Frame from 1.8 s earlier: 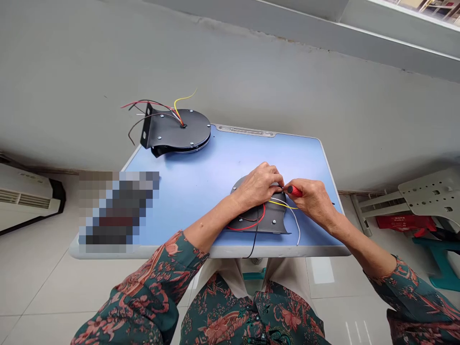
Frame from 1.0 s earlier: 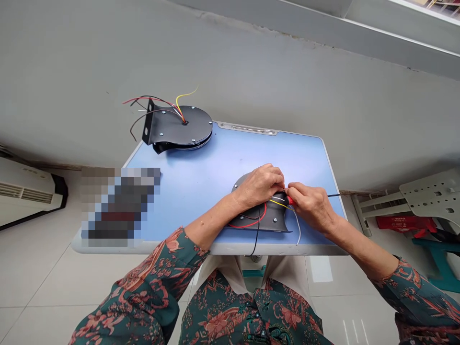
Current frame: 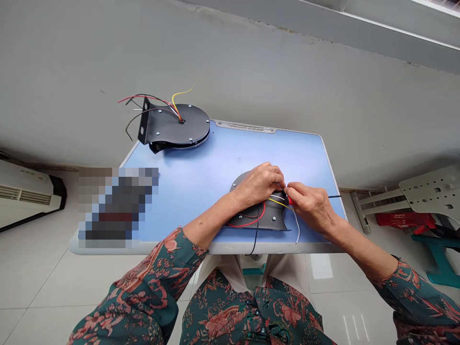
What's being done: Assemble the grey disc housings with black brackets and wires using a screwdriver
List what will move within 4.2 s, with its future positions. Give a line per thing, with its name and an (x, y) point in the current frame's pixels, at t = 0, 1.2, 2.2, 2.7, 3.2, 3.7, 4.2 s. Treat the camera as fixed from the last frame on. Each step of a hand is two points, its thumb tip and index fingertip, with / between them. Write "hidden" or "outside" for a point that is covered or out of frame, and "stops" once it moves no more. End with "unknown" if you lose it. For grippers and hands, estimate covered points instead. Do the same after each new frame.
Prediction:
red-handled screwdriver: (305, 199) (321, 166) (307, 163) (304, 165) (307, 168) (310, 166) (305, 167)
right hand: (295, 192)/(289, 199) (357, 139)/(327, 157) (317, 142)/(299, 145) (313, 156)/(305, 162) (312, 161)/(296, 158) (316, 153)/(307, 158) (305, 151)/(316, 163)

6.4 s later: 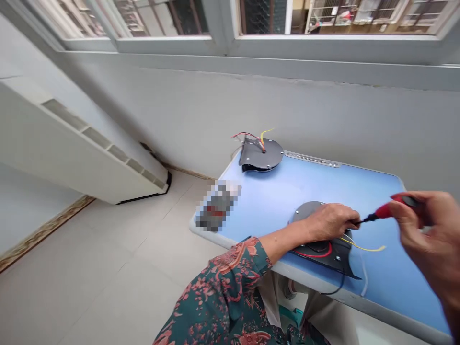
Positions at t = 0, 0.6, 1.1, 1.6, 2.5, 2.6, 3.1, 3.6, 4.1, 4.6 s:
grey disc housing with black bracket and wires: (323, 238) (318, 234) (325, 239) (343, 260) (325, 241) (324, 241) (321, 240) (328, 239) (333, 245) (335, 245)
red-handled screwdriver: (385, 211) (378, 208) (393, 221) (391, 236) (387, 273) (383, 261) (363, 253) (390, 264) (373, 269) (375, 258)
left hand: (352, 225)/(354, 229) (346, 222)/(345, 228) (357, 223)/(353, 216) (340, 285)/(354, 284) (336, 255)/(346, 256) (339, 257)/(346, 258) (339, 271)/(333, 266) (324, 260)/(330, 261) (328, 260)/(322, 262) (326, 257)/(322, 259)
right hand: (387, 202)/(394, 197) (379, 198)/(380, 203) (415, 203)/(407, 208) unknown

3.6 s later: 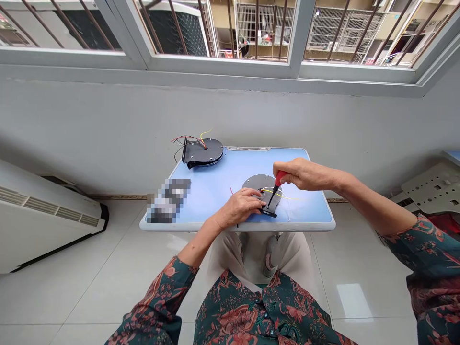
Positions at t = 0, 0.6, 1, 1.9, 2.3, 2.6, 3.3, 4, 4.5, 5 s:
grey disc housing with black bracket and wires: (260, 194) (262, 194) (264, 195) (266, 194) (262, 194) (269, 192) stops
red-handled screwdriver: (277, 184) (267, 188) (267, 182) (268, 183) (263, 185) (266, 177) (268, 174) (268, 177) (265, 181) (266, 181)
left hand: (260, 207)/(265, 207) (260, 205)/(258, 208) (260, 205)/(258, 207) (261, 195)/(262, 195) (268, 211)/(259, 197) (265, 204)/(261, 189) (266, 203)/(264, 191) stops
right hand: (283, 179)/(280, 184) (263, 186)/(266, 188) (274, 184)/(265, 183) (272, 178)/(265, 177) (267, 182)/(256, 184) (271, 168)/(257, 165) (273, 163)/(262, 163) (267, 169)/(273, 171) (261, 171)/(266, 173) (260, 167)/(272, 173)

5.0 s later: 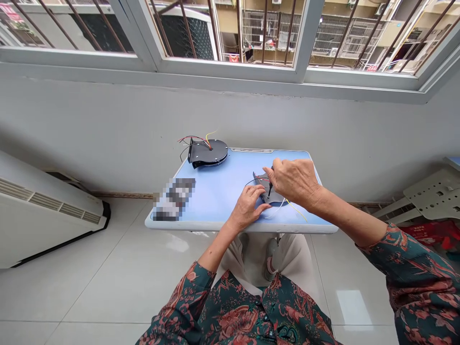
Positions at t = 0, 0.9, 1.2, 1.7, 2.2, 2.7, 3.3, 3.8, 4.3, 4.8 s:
left hand: (270, 204)/(267, 193) (269, 204)/(267, 193) (269, 204)/(267, 194) (269, 204)/(267, 194) (270, 189)/(268, 193) (268, 189)/(269, 194) (261, 196)/(265, 198) (264, 198)/(265, 199) stops
right hand: (266, 168)/(276, 175) (270, 174)/(270, 172) (267, 168)/(280, 173) (268, 168)/(278, 176) (272, 171)/(266, 169) (274, 167)/(278, 170) (276, 174)/(278, 176) (278, 175)/(285, 179) (273, 181)/(275, 184) (273, 180)/(274, 184)

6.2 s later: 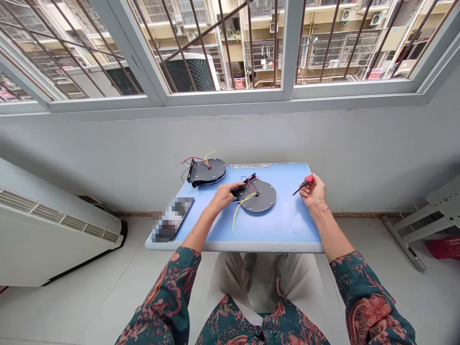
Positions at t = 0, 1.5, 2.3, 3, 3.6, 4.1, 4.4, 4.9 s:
red-handled screwdriver: (305, 184) (283, 192) (275, 198) (265, 197) (264, 196) (263, 197) (261, 195) (263, 193)
left hand: (229, 195)/(245, 185) (270, 219)/(271, 204) (270, 219)/(271, 206) stops
right hand: (311, 173)/(309, 181) (290, 178)/(291, 183) (276, 189)/(278, 191) (261, 195)/(263, 195) (259, 191)/(268, 194) (255, 191)/(264, 195) (255, 192)/(263, 195) (258, 188)/(268, 195)

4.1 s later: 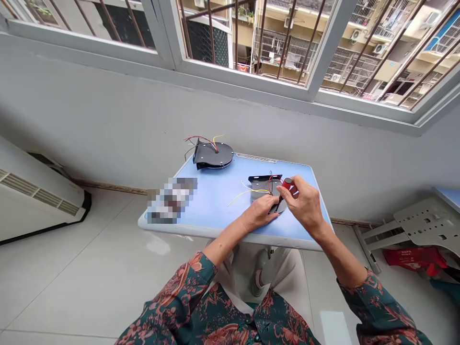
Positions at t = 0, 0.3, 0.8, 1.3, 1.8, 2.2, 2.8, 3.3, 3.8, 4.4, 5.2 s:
grey disc housing with black bracket and wires: (267, 194) (266, 193) (267, 192) (274, 194) (275, 198) (274, 201) (272, 194) (270, 194) (268, 195) stops
red-handled screwdriver: (285, 192) (284, 189) (285, 188) (315, 216) (315, 219) (314, 220) (319, 205) (321, 204) (308, 203) (302, 196) (287, 195)
left hand: (277, 213)/(280, 205) (277, 212)/(279, 205) (278, 212)/(280, 204) (277, 206)/(270, 212) (278, 207)/(262, 215) (275, 206)/(261, 215) (274, 207)/(274, 203) (267, 212)/(281, 206) (276, 219)/(283, 201) (276, 215)/(284, 203) (278, 217)/(286, 206)
right hand: (279, 184)/(286, 190) (279, 185)/(285, 190) (282, 182)/(289, 190) (331, 196)/(321, 201) (331, 202)/(321, 205) (332, 205)/(324, 201) (335, 208)/(327, 206) (337, 202)/(332, 203) (312, 204)/(313, 198) (302, 195)/(302, 194) (294, 198)/(293, 202)

